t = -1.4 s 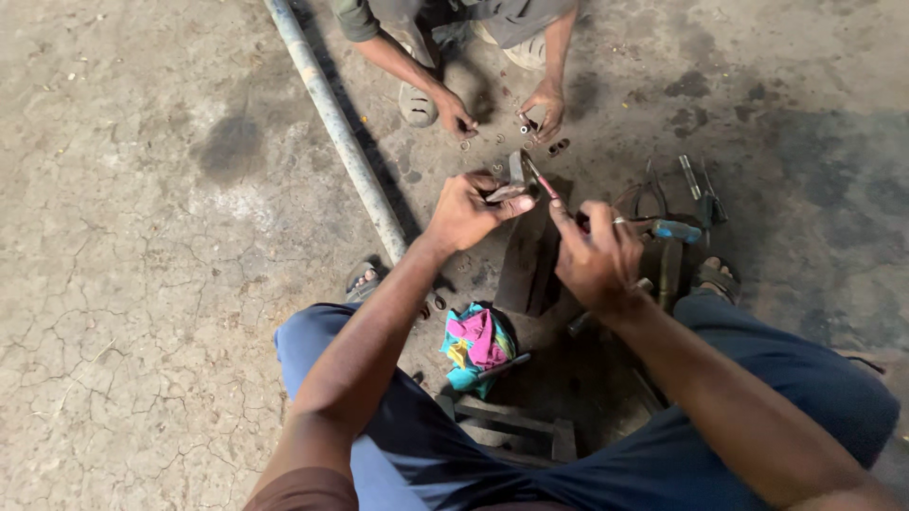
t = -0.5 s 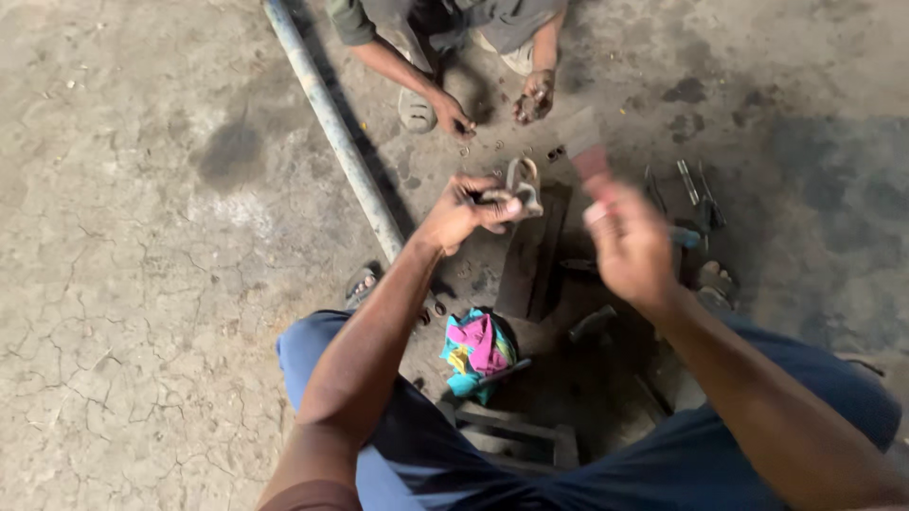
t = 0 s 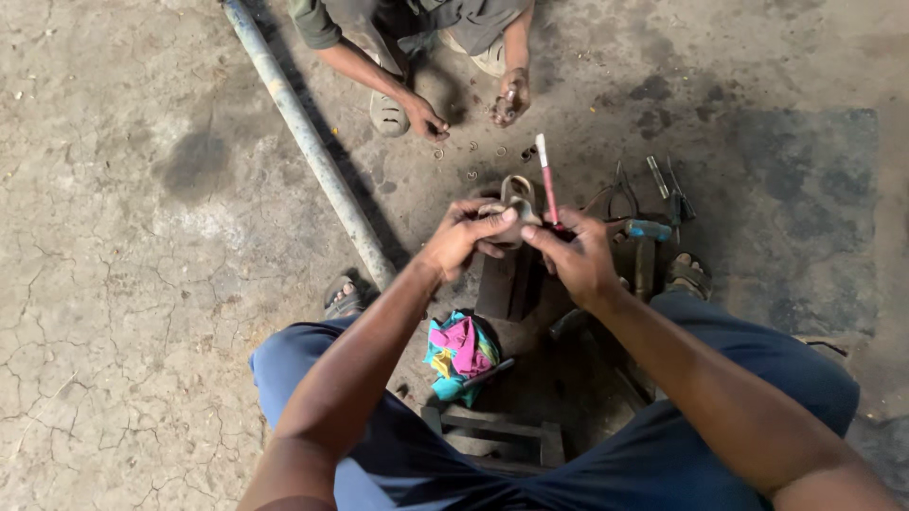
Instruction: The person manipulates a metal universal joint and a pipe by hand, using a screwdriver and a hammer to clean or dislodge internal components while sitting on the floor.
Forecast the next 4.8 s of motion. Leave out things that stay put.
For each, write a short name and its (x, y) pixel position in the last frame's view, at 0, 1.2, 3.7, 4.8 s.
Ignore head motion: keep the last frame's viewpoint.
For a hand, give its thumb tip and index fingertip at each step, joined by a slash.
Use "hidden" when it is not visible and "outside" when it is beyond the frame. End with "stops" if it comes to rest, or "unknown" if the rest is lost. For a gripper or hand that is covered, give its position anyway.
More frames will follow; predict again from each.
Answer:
metal universal joint yoke: (513, 213) (449, 177) hidden (240, 275)
red-handled screwdriver-like tool: (548, 189) (499, 205) (535, 161) (313, 230)
left hand: (509, 211)/(516, 211) (397, 146)/(436, 143) (350, 201)/(363, 195) (177, 269)/(212, 247)
right hand: (529, 232)/(531, 226) (500, 240)/(498, 208) (542, 184)/(528, 157) (334, 232)/(309, 225)

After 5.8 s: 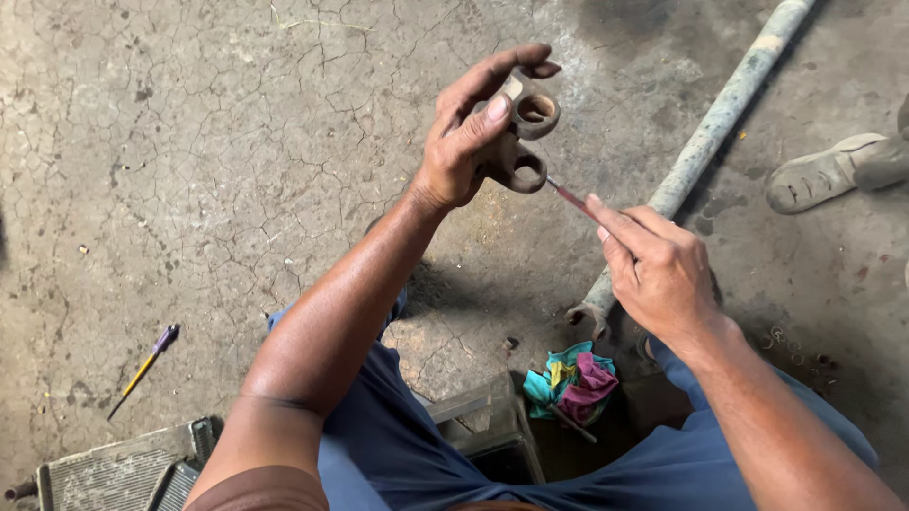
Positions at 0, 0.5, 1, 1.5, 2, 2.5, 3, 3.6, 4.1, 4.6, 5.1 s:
metal universal joint yoke: (516, 133) (529, 146) (539, 168) (567, 141) (551, 164) (493, 112) (511, 123) (531, 125) (519, 136) (508, 147) (502, 164)
red-handled screwdriver-like tool: (578, 203) (576, 228) (564, 246) (574, 233) (596, 152) (570, 217) (572, 226) (573, 217) (572, 202) (564, 196) (571, 201)
left hand: (502, 114)/(535, 53) (514, 133)/(557, 64) (537, 156)/(574, 110) (598, 157)/(565, 95) (576, 164)/(514, 131) (484, 103)/(464, 53) (496, 152)/(535, 68) (542, 156)/(513, 76) (510, 130)/(497, 124) (480, 112)/(504, 123) (494, 120)/(516, 138)
right hand: (604, 232)/(590, 200) (597, 249)/(582, 216) (577, 276)/(564, 244) (567, 249)/(568, 222) (582, 173)/(575, 156) (584, 227)/(562, 201) (600, 241)/(570, 224) (583, 232)/(569, 207) (559, 224)/(571, 187) (566, 222)/(575, 194) (597, 215)/(572, 209)

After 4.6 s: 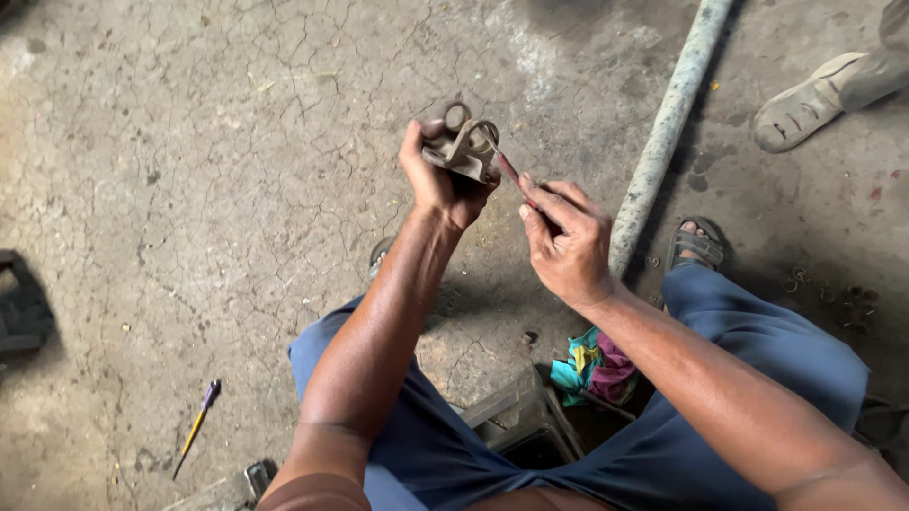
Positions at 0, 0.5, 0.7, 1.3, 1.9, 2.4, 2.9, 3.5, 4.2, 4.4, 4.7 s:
metal universal joint yoke: (463, 146) (465, 162) (466, 181) (481, 170) (473, 169) (441, 149) (441, 145) (454, 139) (491, 152) (498, 166) (486, 169)
red-handled screwdriver-like tool: (518, 182) (530, 184) (524, 196) (514, 220) (533, 160) (535, 184) (528, 225) (537, 229) (532, 227) (538, 227) (542, 221)
left hand: (428, 120)/(454, 124) (444, 124)/(474, 134) (458, 135)/(477, 142) (506, 165)/(458, 158) (442, 108)/(450, 126) (401, 121)/(428, 112) (421, 143)/(419, 96) (448, 171)/(434, 85) (499, 186)/(462, 119) (489, 187)/(467, 121) (465, 166)/(472, 120)
right hand: (527, 206)/(527, 177) (559, 191)/(532, 191) (564, 196)/(534, 204) (538, 246)/(537, 243) (539, 187)/(535, 168) (540, 212)/(536, 190) (539, 224)/(511, 232) (548, 222)/(518, 233) (527, 248)/(511, 243) (528, 245)/(517, 246) (531, 240)/(534, 239)

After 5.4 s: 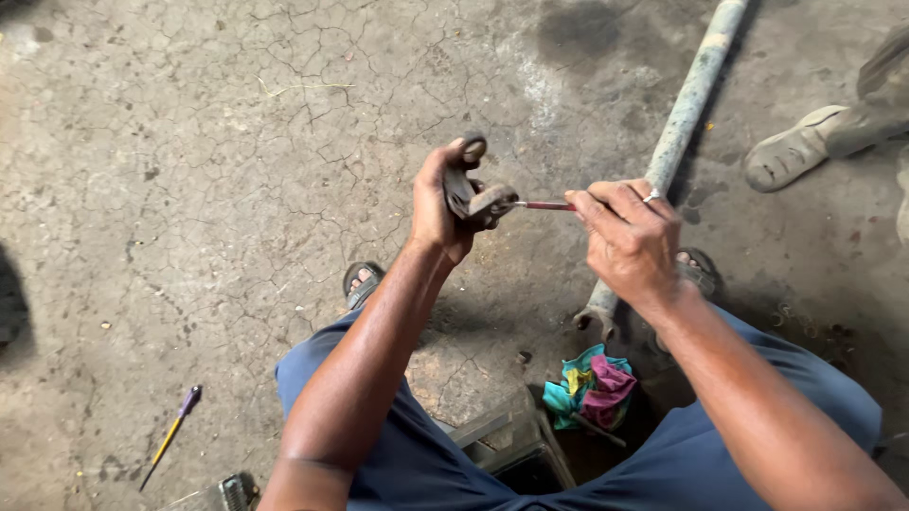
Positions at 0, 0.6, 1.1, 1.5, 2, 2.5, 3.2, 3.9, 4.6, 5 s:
metal universal joint yoke: (473, 186) (466, 186) (476, 193) (478, 186) (498, 188) (508, 198) (506, 203) (469, 216) (460, 256) (468, 260)
red-handled screwdriver-like tool: (561, 206) (588, 186) (567, 206) (576, 199) (566, 209) (549, 220) (546, 224) (544, 236) (567, 248) (564, 233)
left hand: (453, 141)/(478, 150) (449, 137)/(490, 138) (463, 143)/(483, 159) (499, 191)/(471, 154) (503, 206)/(489, 159) (510, 210)/(500, 169) (509, 216)/(502, 176) (479, 242)/(474, 196) (444, 258)/(499, 235) (458, 237)/(524, 228)
right hand: (588, 209)/(570, 195) (591, 202)/(594, 181) (578, 231)/(578, 207) (589, 222)/(586, 196) (584, 231)/(574, 209) (560, 246)/(556, 222) (550, 242)/(544, 218) (560, 253)/(545, 234) (590, 268)/(570, 246) (593, 251)/(573, 229)

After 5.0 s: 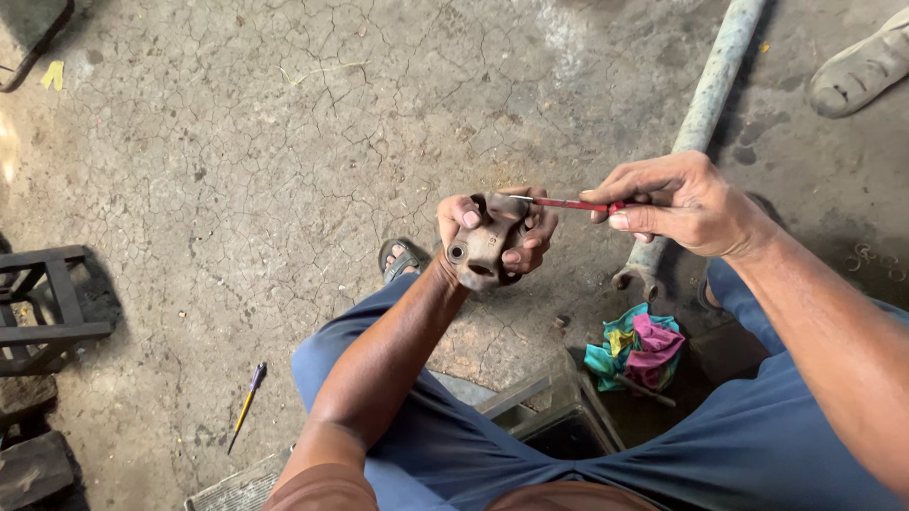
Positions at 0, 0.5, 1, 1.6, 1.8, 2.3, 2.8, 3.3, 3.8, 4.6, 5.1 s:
metal universal joint yoke: (484, 241) (489, 205) (478, 179) (519, 193) (531, 197) (531, 197) (528, 83) (520, 64) (463, 95) (405, 112) (397, 124)
red-handled screwdriver-like tool: (585, 206) (593, 195) (568, 200) (578, 208) (637, 123) (742, 87) (695, 68) (657, 51) (581, 213) (560, 219) (559, 220)
left hand: (470, 219)/(539, 204) (424, 144)/(457, 154) (436, 162)/(432, 119) (555, 167)/(509, 111) (446, 140)/(411, 99) (508, 209)/(501, 191) (546, 164)/(527, 152) (563, 135)/(546, 90) (556, 151)/(498, 80) (471, 115)/(459, 76) (410, 132)/(429, 47)
right hand: (618, 222)/(595, 201) (618, 201)/(593, 186) (590, 207)/(569, 194) (581, 199)/(566, 184) (643, 144)/(639, 126) (730, 122)/(731, 91) (783, 136)/(790, 101) (628, 100)/(630, 83) (580, 157)/(564, 178) (554, 229)/(549, 195) (576, 225)/(545, 202)

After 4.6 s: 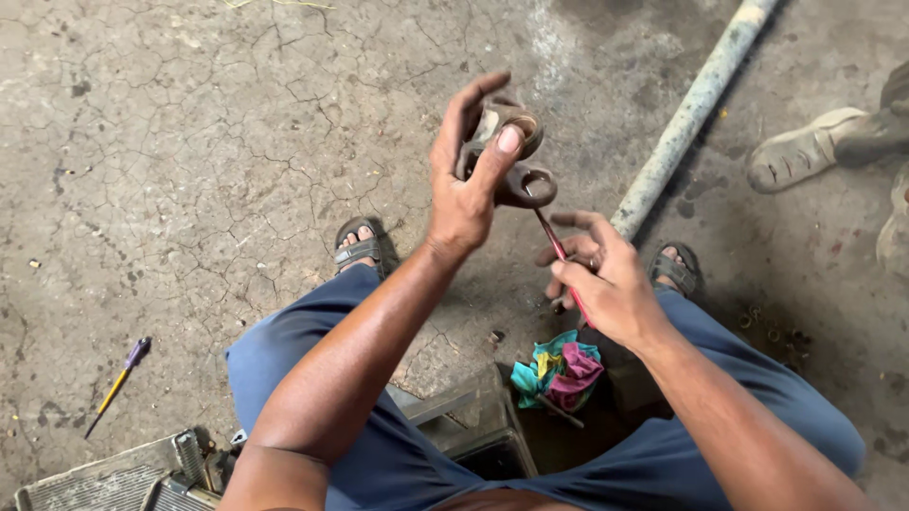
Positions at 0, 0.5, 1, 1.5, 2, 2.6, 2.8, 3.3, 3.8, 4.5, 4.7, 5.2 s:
metal universal joint yoke: (508, 153) (469, 151) (496, 166) (548, 150) (499, 135) (515, 157) (501, 150) (515, 168) (572, 159) (820, 128) hidden hidden
red-handled screwdriver-like tool: (562, 255) (572, 263) (563, 273) (556, 259) (583, 250) (580, 237) (566, 246) (556, 265) (554, 259) (538, 228) (548, 227) (535, 221)
left hand: (515, 137)/(498, 83) (471, 159)/(491, 49) (496, 175)/(532, 103) (539, 143)/(526, 85) (471, 107)/(454, 46) (473, 109)/(479, 63) (456, 93)/(469, 50) (489, 144)/(523, 65) (519, 151)/(536, 90) (521, 125)/(476, 87) (525, 146)/(482, 111) (471, 167)/(474, 166)
right hand: (556, 266)/(553, 227) (591, 273)/(557, 240) (576, 279)/(546, 249) (560, 265)/(541, 238) (570, 255)/(565, 221) (594, 253)/(575, 223) (579, 262)/(558, 236) (570, 277)/(547, 250) (565, 275)/(544, 247) (530, 247)/(525, 219) (535, 247)/(537, 216) (530, 252)/(532, 214)

